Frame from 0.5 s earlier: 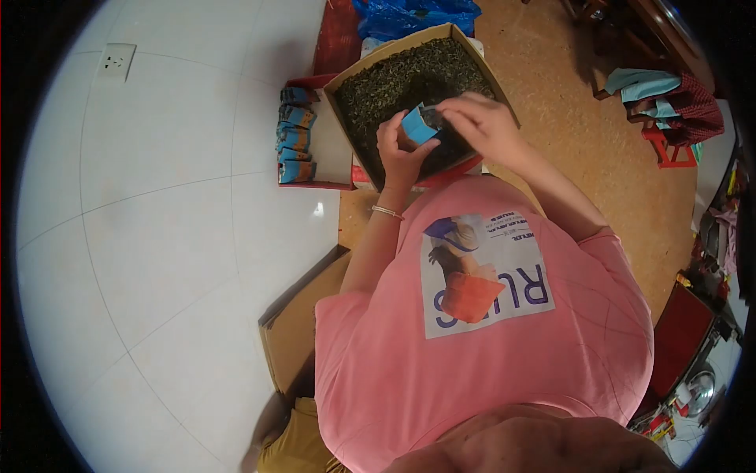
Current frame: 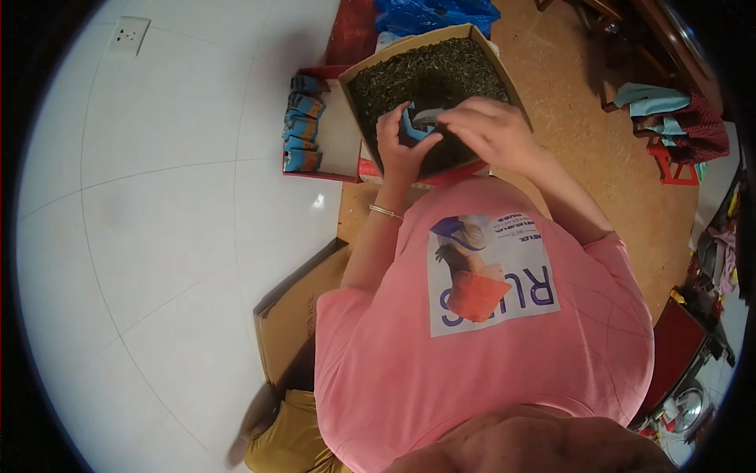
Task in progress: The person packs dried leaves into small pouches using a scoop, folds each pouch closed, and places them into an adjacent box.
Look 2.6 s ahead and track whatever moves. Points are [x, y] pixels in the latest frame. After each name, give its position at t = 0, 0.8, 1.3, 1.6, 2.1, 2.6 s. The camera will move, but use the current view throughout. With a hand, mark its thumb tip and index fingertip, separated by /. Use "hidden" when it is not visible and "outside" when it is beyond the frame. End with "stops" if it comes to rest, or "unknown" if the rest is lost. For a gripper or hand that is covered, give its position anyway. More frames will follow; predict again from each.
small blue and orange pouch: [413, 127] [390, 126] [369, 114] [366, 118] [271, 159] [286, 148]
small metal spoon: [431, 116] [457, 114] [456, 118] [450, 117] [463, 103] [462, 118]
left hand: [441, 137]/[408, 106] [413, 128]/[378, 102] [375, 122]/[360, 106] [360, 125]/[353, 117] [279, 149]/[277, 148] [298, 140]/[295, 140]
right hand: [458, 129]/[446, 118] [475, 114]/[467, 107] [474, 114]/[465, 109] [469, 114]/[460, 109] [480, 102]/[472, 95] [476, 116]/[472, 111]

